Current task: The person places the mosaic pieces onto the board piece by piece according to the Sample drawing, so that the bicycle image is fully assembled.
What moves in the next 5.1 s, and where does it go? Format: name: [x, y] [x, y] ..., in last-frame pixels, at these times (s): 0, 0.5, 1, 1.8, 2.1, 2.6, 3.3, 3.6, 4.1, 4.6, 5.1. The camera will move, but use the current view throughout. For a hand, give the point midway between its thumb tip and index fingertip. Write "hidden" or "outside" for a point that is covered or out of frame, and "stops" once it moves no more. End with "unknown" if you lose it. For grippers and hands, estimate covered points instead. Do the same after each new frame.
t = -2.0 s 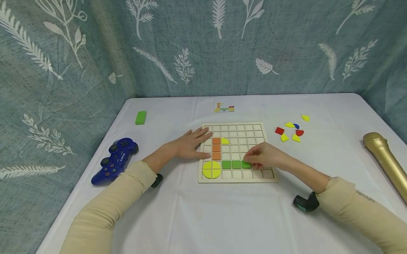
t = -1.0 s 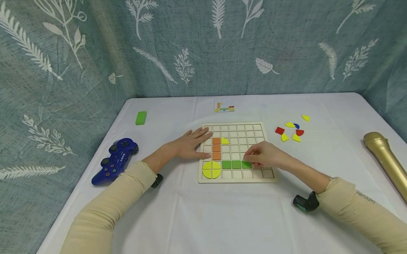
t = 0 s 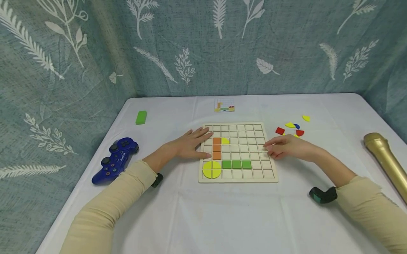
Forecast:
yellow quarter-circle tile: [285, 138] [285, 138] [285, 138] [281, 139] [282, 138] [280, 138] [271, 148] [268, 154] [262, 160] [258, 162] [257, 162]
right hand: [256, 148] [270, 139] [278, 131] [268, 137] [268, 138] [268, 138] [259, 146] [256, 151] [252, 156] [249, 159] [247, 159]

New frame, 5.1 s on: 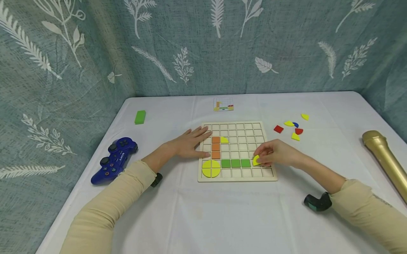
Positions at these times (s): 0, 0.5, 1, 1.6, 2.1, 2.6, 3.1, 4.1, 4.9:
right hand: [246, 158] [246, 160] [245, 160] [245, 160] [245, 156] [259, 141] [275, 127] [281, 132] [276, 133]

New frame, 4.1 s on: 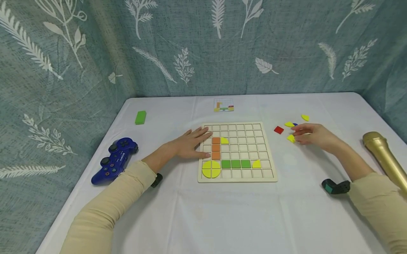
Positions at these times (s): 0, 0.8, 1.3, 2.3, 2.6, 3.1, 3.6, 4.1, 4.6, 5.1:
yellow quarter-circle tile: [291, 138] [290, 137] [292, 134] [274, 148] [272, 152] [265, 159] [260, 171] stops
right hand: [282, 133] [277, 134] [280, 134] [263, 146] [259, 148] [256, 157] [251, 169] [249, 169] stops

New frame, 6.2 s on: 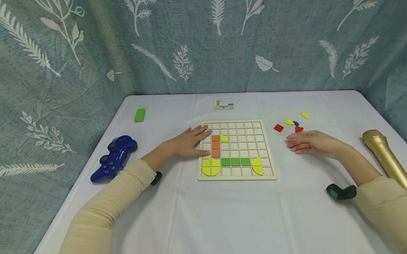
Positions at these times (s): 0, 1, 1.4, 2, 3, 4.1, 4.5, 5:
yellow quarter-circle tile: [306, 116] [306, 116] [306, 116] [298, 115] [299, 112] [280, 133] [273, 142] [268, 155]
right hand: [279, 138] [303, 109] [297, 108] [289, 113] [287, 112] [268, 131] [262, 139] [256, 151]

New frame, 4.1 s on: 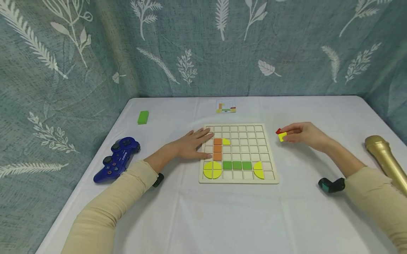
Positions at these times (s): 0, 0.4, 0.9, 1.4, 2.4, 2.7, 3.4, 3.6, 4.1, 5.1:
yellow quarter-circle tile: [282, 137] [275, 145] [270, 158] [268, 165] stops
right hand: [271, 135] [264, 142] [258, 154] [255, 160] [264, 145] [275, 134] [285, 120] [282, 121] [278, 124] [277, 125]

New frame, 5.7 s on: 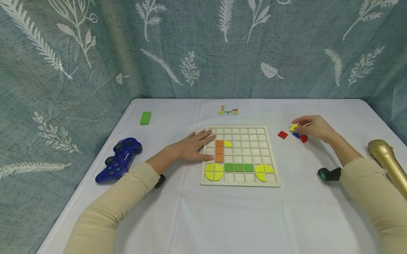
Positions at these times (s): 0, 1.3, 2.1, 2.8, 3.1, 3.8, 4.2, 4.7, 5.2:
yellow quarter-circle tile: [294, 128] [274, 157] [272, 175] stops
right hand: [282, 126] [265, 155] [262, 172] [261, 171] [265, 166] [286, 146] [295, 134] [291, 133] [289, 135]

